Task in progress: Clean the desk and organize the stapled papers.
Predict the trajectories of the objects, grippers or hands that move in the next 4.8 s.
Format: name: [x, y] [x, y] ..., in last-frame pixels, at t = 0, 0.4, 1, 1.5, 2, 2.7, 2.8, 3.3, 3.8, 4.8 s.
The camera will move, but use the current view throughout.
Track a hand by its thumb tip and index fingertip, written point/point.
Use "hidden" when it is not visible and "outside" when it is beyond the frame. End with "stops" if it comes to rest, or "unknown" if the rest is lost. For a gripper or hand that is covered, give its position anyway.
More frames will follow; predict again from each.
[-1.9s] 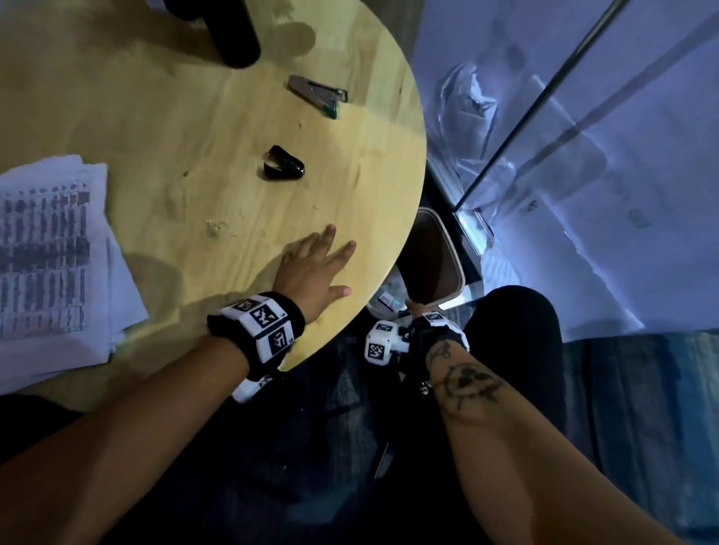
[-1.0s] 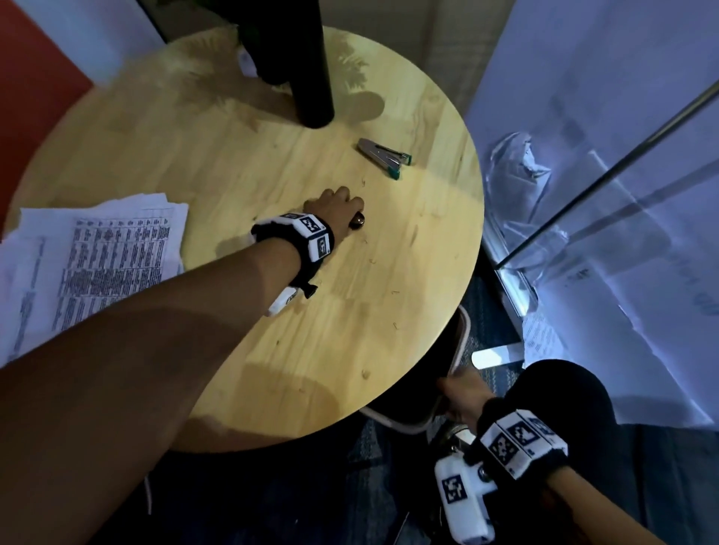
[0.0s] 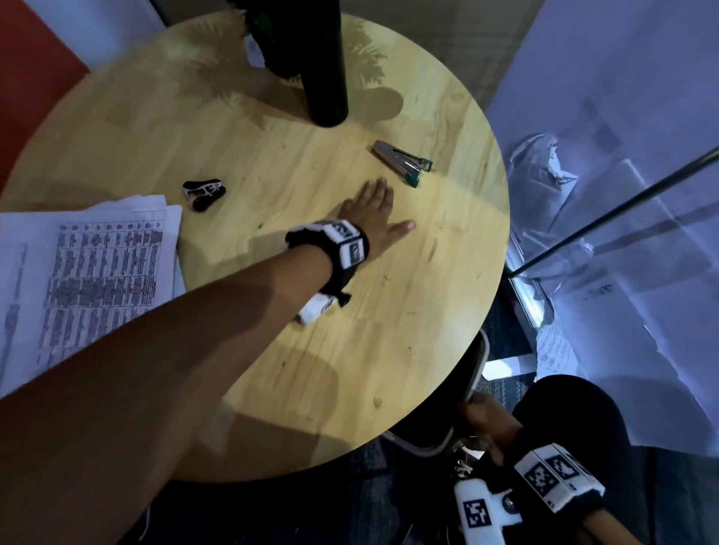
small trash bin: [442, 401] [435, 407] [444, 400] [451, 393] [463, 390] [475, 379] [474, 378] [470, 380] [468, 381] [512, 342]
pile of loose staples: hidden hidden hidden [354, 296] [360, 290] [360, 290] [360, 290] [360, 290] [425, 320] hidden
left hand: [411, 223]/[386, 188] [303, 274]/[281, 238] [334, 252]/[293, 233] [355, 295]/[334, 255] [324, 350]/[280, 332] [322, 288]/[284, 278] [369, 276]/[331, 259] [402, 218]/[382, 207] [440, 335]/[445, 287] [574, 387]/[526, 323]
right hand: [458, 414]/[451, 415] [450, 408]/[445, 410] [460, 417]/[457, 419] [464, 412]/[463, 411] [475, 415]/[481, 419] [481, 408]/[486, 412] [481, 408]/[486, 413] [481, 411]/[485, 413] [483, 412]/[484, 413] [524, 394]/[523, 405]

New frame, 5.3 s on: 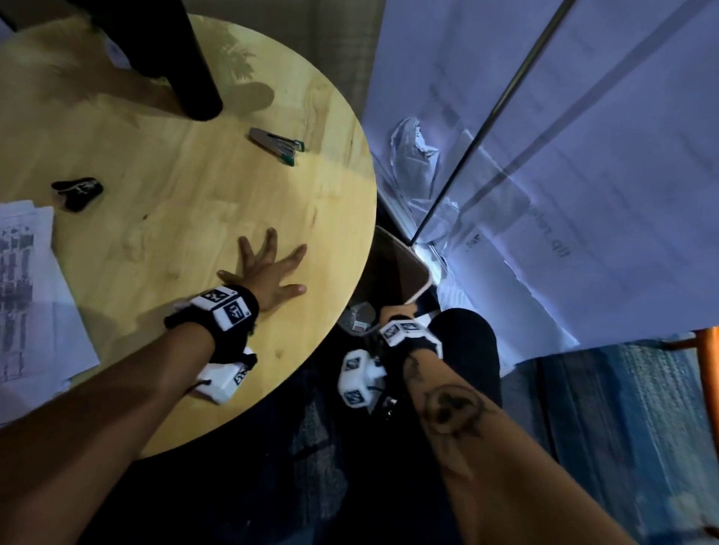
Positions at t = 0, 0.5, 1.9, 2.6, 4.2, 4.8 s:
small trash bin: [367, 306] [348, 324] hidden hidden hidden hidden
stack of printed papers: [28, 309] [28, 309] outside outside [192, 288] [62, 168]
left hand: [306, 285]/[305, 244] [304, 290]/[306, 249] outside outside [134, 262]/[137, 280] [14, 242]/outside

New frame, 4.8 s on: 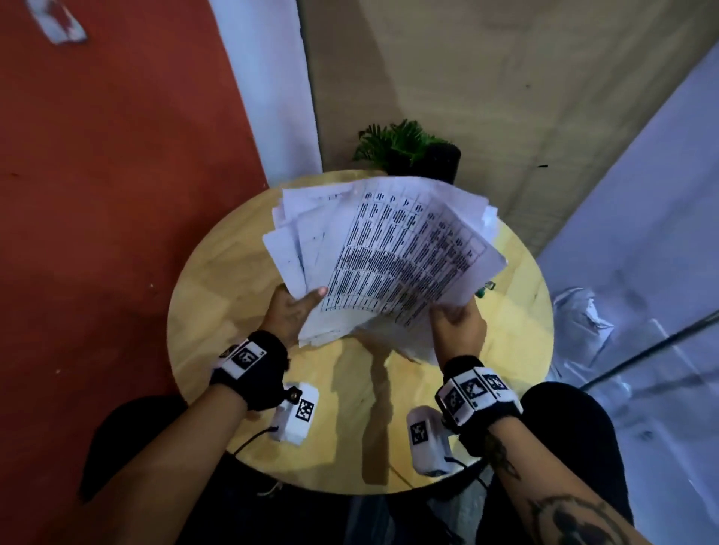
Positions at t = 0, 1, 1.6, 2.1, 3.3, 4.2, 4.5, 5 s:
stack of printed papers: [384, 264] [354, 297] [358, 303] [357, 320] [356, 321] [347, 314] [346, 313] [343, 320]
left hand: [324, 292]/[323, 273] [299, 294]/[313, 264] [316, 298]/[302, 278] [308, 283]/[289, 256] [287, 257]/[278, 262] [318, 338]/[276, 302] [315, 344]/[292, 307] [311, 323]/[278, 286]
right hand: [434, 305]/[443, 297] [411, 329]/[398, 287] [406, 318]/[417, 288] [405, 328]/[409, 289] [390, 313]/[420, 283] [396, 355]/[405, 324] [385, 367]/[397, 339] [385, 359]/[414, 316]

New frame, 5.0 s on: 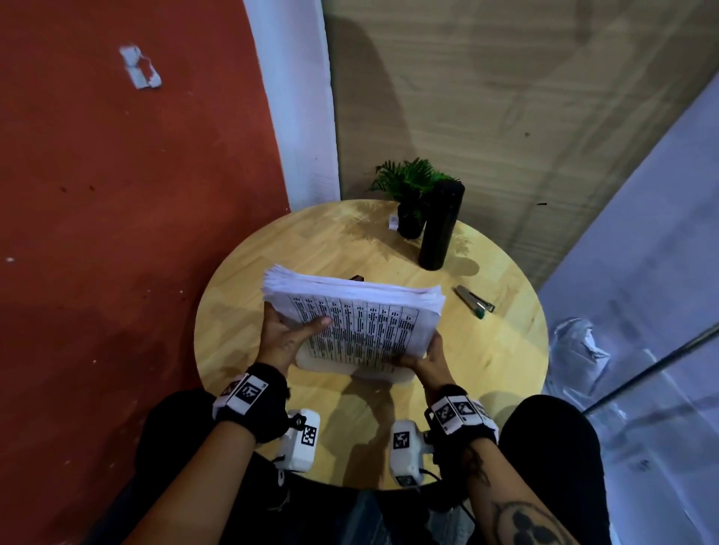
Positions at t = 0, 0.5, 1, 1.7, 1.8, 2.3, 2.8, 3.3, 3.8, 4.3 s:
stack of printed papers: [355, 324] [357, 317] [354, 315] [353, 317] [352, 314] [354, 312] [357, 310] [352, 314] [358, 305] [373, 378]
left hand: [328, 324]/[301, 291] [297, 256]/[296, 266] [279, 250]/[283, 259] [319, 329]/[293, 296] [319, 344]/[298, 313] [310, 323]/[303, 303] [310, 316]/[300, 298] [311, 313]/[293, 287] [307, 297]/[298, 289] [329, 351]/[317, 331]
right hand: [390, 360]/[418, 327] [406, 312]/[417, 309] [399, 313]/[415, 306] [395, 334]/[408, 312] [389, 349]/[404, 327] [397, 329]/[410, 306] [398, 294]/[446, 258] [399, 284]/[408, 254] [411, 312]/[416, 310] [425, 355]/[430, 353]

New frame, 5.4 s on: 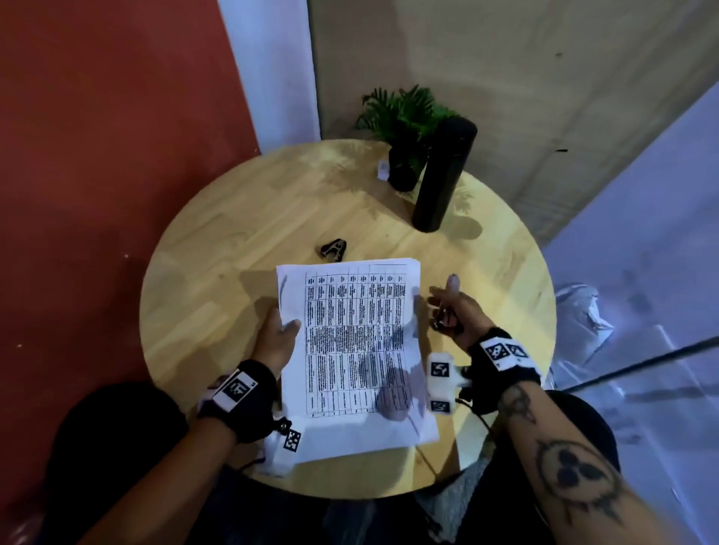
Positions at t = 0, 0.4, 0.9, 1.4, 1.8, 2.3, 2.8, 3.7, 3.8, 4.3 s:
stack of printed papers: [353, 354] [361, 288] [343, 318] [341, 326] [339, 328] [336, 330] [341, 329] [311, 305] [317, 299] [313, 323]
grey and green stapler: [448, 303] [472, 277] [443, 325] [453, 319] [267, 275] [257, 276] [245, 265] [207, 238] [214, 232] [371, 217]
left hand: [299, 318]/[292, 302] [279, 284]/[267, 265] [266, 305]/[256, 291] [229, 282]/[236, 281] [226, 284]/[237, 283] [230, 294]/[238, 281] [236, 286]/[241, 281] [246, 285]/[242, 286] [250, 284]/[246, 283] [240, 281]/[239, 285]
right hand: [433, 290]/[435, 297] [436, 266]/[456, 268] [414, 315]/[426, 316] [425, 305]/[439, 308] [280, 276]/[276, 218] [269, 273]/[271, 254] [245, 224]/[257, 224] [180, 218]/[234, 237] [188, 214]/[236, 231] [318, 200]/[331, 212]

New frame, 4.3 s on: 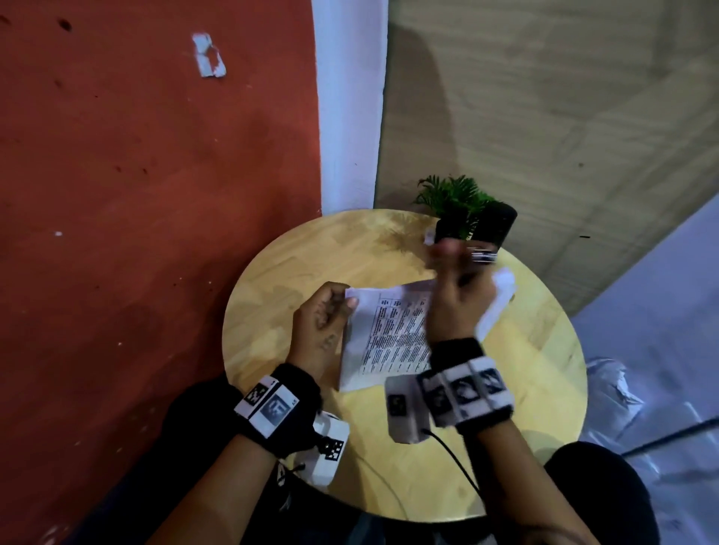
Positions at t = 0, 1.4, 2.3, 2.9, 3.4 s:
stack of printed papers: [410, 331] [428, 378] [401, 380] stops
grey and green stapler: [474, 257] [513, 385] [485, 382] [407, 364] [406, 377]
left hand: [356, 298]/[354, 301] [385, 350]/[360, 334] [345, 368]/[328, 344] [362, 408]/[378, 368] [366, 408]/[378, 368]
right hand: [440, 245]/[432, 256] [491, 378]/[498, 394] [469, 384]/[477, 390] [401, 367]/[414, 361] [422, 373]/[434, 370]

